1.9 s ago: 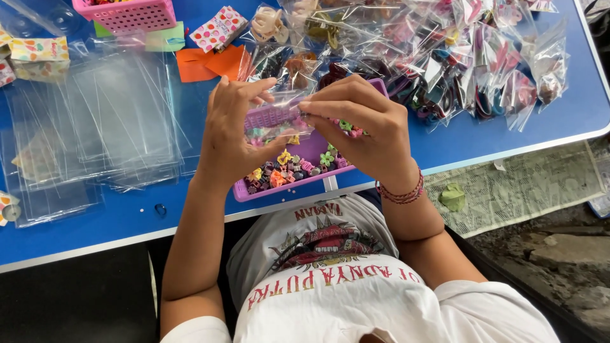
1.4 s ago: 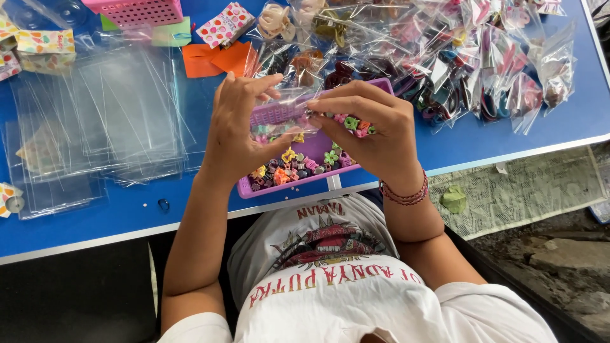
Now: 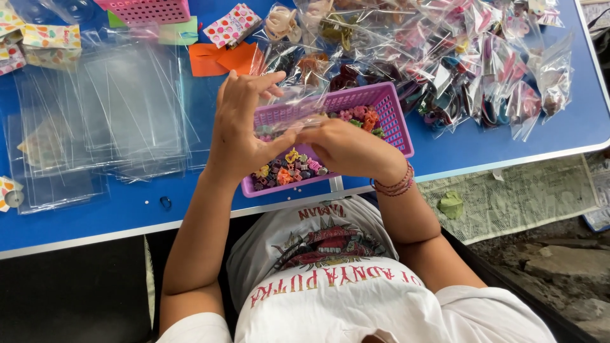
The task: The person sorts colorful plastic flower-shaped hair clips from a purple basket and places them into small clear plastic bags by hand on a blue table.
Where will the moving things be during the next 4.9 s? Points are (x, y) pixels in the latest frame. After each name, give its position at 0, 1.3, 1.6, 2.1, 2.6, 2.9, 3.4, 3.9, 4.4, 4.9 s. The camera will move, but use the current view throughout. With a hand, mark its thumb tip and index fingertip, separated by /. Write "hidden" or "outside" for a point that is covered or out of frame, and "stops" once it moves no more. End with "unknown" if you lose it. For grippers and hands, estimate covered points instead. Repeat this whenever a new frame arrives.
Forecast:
small gray hair clip: hidden hidden (318, 139) (316, 105) (317, 102) (321, 97) hidden hidden hidden hidden
right hand: (312, 146)/(302, 155) (299, 140)/(301, 144) (326, 151)/(319, 143) (320, 112)/(316, 99) (322, 111)/(319, 95) (327, 104)/(322, 91) (323, 121)/(316, 115) (299, 146)/(309, 143) (307, 163)/(296, 156) (304, 147)/(309, 152)

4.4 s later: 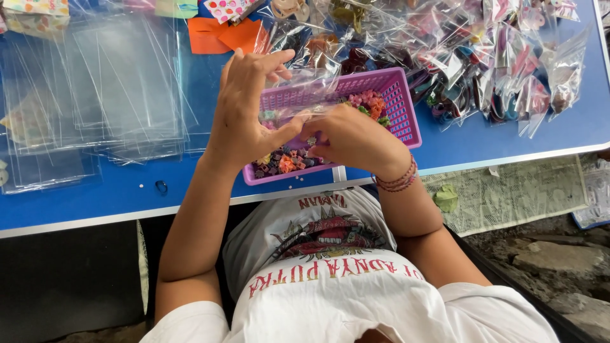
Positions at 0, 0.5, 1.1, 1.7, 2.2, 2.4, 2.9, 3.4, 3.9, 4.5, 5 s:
clear plastic bag of small clips: (293, 96) (292, 96) (295, 97) (294, 96) (291, 96) (291, 96) (293, 96) (292, 96) (292, 97) (291, 98) (262, 80)
small pink hair clip: hidden hidden (363, 102) (338, 93) hidden hidden hidden hidden hidden hidden hidden
left hand: (304, 114)/(290, 60) (304, 114)/(291, 60) (306, 117)/(291, 61) (306, 118)/(292, 63) (300, 113)/(288, 58) (301, 113)/(290, 59) (302, 114)/(290, 60) (302, 116)/(290, 62) (303, 116)/(290, 63) (306, 116)/(291, 63) (275, 102)/(258, 48)
right hand: (311, 151)/(299, 144) (308, 134)/(314, 140) (371, 102)/(372, 96) (340, 90)/(339, 90) (297, 151)/(302, 144) (294, 156)/(297, 150) (293, 146)/(298, 145) (320, 142)/(322, 122) (345, 134)/(344, 120) (332, 103)/(333, 90) (345, 99)/(349, 91)

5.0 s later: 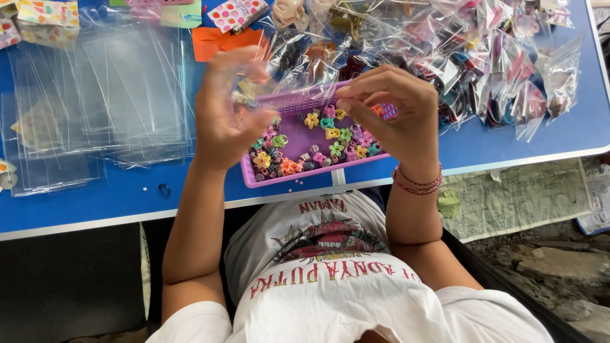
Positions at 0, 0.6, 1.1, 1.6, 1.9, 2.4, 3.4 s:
clear plastic bag of small clips: (262, 86) (261, 112) (288, 107) (302, 110) (303, 113) (310, 108) (568, 76)
left hand: (275, 107)/(258, 55) (216, 81)/(290, 59) (293, 102)/(300, 85) (303, 117)/(307, 94) (304, 116)/(309, 101) (309, 131)/(312, 105) (300, 114)/(304, 95)
right hand: (342, 103)/(345, 96) (298, 135)/(299, 110) (323, 117)/(324, 91) (330, 117)/(328, 99) (322, 121)/(319, 102) (323, 116)/(321, 101) (581, 99)/(579, 98)

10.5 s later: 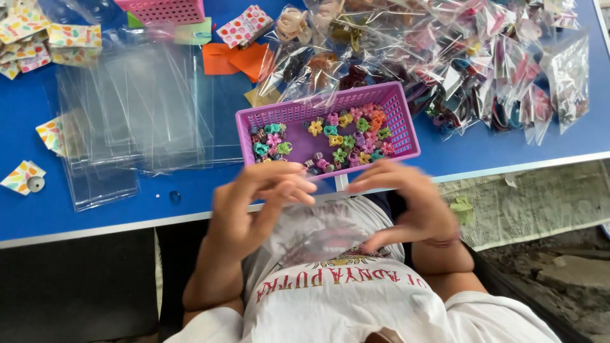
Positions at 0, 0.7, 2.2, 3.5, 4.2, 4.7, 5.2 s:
clear plastic bag: (329, 219) (326, 210) (323, 203) (322, 203) (324, 203) (338, 154) (333, 152)
left hand: (287, 187)/(294, 171) (310, 203)/(308, 180) (317, 208)/(316, 170) (323, 204)/(328, 171) (329, 189)/(332, 169) (330, 174)/(337, 115) (326, 156)/(329, 110)
right hand: (371, 246)/(364, 185) (335, 239)/(336, 185) (336, 228)/(337, 225) (351, 207)/(331, 217) (342, 214)/(324, 203) (351, 173)/(338, 132) (341, 165)/(320, 137)

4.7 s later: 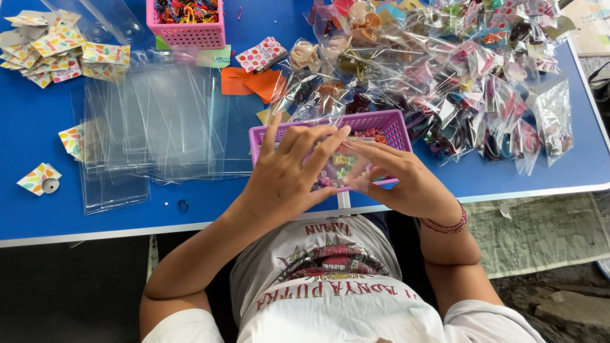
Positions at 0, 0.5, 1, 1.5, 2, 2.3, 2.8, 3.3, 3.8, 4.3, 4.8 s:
clear plastic bag: (345, 167) (342, 164) (327, 151) (263, 102) (259, 117) (274, 119) (287, 136) (297, 135) stops
teal flower hair clip: hidden hidden hidden hidden hidden (314, 154) (306, 158) (283, 137) stops
left hand: (336, 186)/(347, 130) (334, 168)/(340, 126) (325, 151)/(329, 127) (279, 122)/(257, 75) (271, 125)/(252, 73) (278, 127)/(262, 77) (292, 141)/(281, 90) (295, 145)/(287, 93) (298, 146)/(289, 95) (301, 150)/(292, 97) (302, 153)/(295, 100)
right hand: (356, 186)/(346, 147) (348, 176)/(330, 150) (350, 168)/(323, 142) (333, 144)/(318, 147) (336, 157)/(309, 165) (344, 161)/(329, 154) (320, 175)/(308, 158) (305, 155)/(304, 156) (318, 169)/(305, 165) (333, 165)/(321, 154) (347, 145)/(331, 145)

